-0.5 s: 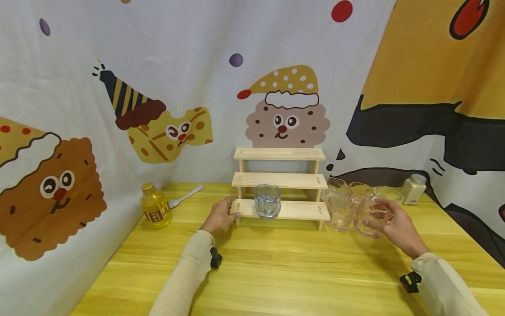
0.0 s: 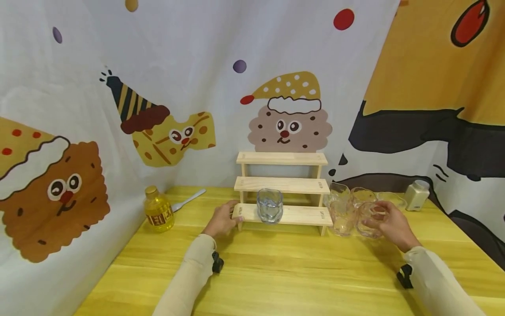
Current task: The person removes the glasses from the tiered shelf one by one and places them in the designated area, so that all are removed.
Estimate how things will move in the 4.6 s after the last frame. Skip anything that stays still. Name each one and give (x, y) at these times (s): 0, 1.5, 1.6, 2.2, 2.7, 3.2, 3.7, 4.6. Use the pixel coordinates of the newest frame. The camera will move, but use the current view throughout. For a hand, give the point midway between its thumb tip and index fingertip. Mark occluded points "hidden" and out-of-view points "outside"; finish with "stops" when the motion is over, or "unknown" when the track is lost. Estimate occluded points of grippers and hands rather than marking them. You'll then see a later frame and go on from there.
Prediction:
gray-blue faceted glass: (270, 205) (270, 205) (270, 205) (270, 205) (275, 207) (285, 209) (300, 218) (343, 239)
right hand: (371, 212) (285, 203) (278, 202) (266, 200) (270, 201) (282, 204) (297, 213) (338, 235)

